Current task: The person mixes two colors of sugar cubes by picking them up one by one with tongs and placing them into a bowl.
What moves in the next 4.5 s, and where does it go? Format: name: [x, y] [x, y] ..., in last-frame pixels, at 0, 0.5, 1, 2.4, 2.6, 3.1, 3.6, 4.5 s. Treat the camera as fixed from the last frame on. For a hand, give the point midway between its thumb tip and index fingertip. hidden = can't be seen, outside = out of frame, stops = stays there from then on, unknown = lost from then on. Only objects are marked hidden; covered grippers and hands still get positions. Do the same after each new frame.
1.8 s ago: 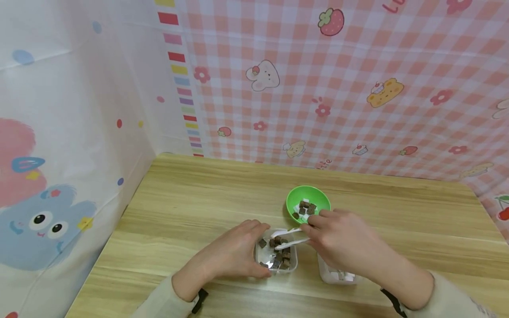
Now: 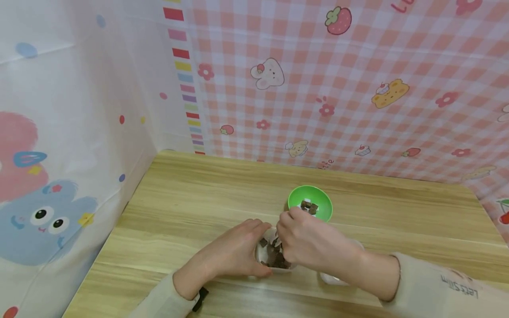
white tongs: [278, 241] [286, 237] [285, 237] [325, 208] [333, 202] [337, 202] [321, 215] [291, 241]
brown sugar cube: hidden hidden [277, 244] [300, 210] [307, 202] stops
right hand: [293, 235] [301, 224] [302, 227] [334, 207] [341, 201] [344, 202] [329, 213] [299, 240]

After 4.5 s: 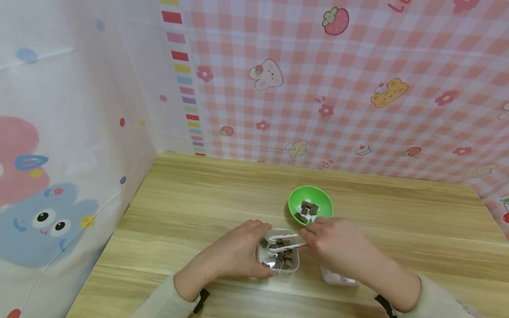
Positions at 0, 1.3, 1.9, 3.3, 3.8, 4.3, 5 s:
white tongs: [291, 241] [313, 221] [342, 200] [293, 241] [284, 243] [279, 243] [311, 228]
brown sugar cube: [272, 245] [289, 220] [309, 208] stops
brown sugar cube: [265, 244] [265, 244] [265, 244] [265, 244] [265, 244] [264, 242] [284, 224]
right hand: [299, 240] [321, 221] [346, 203] [301, 239] [296, 246] [291, 244] [317, 229]

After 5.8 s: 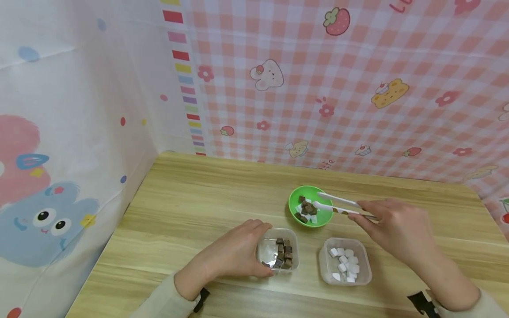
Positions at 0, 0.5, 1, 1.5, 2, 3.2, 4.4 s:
white tongs: [344, 205] [328, 215] [312, 232] [298, 241] [289, 250] [290, 243] [345, 196]
brown sugar cube: [287, 243] [287, 243] [287, 243] [287, 243] hidden [282, 246] [308, 198]
right hand: [347, 207] [336, 215] [318, 228] [309, 240] [306, 239] [304, 237] [351, 198]

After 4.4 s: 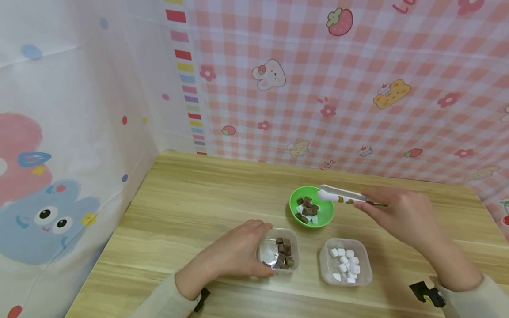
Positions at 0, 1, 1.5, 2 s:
white tongs: [347, 196] [407, 225] [413, 254] [410, 259]
right hand: [352, 198] [409, 234] [415, 264] [411, 274]

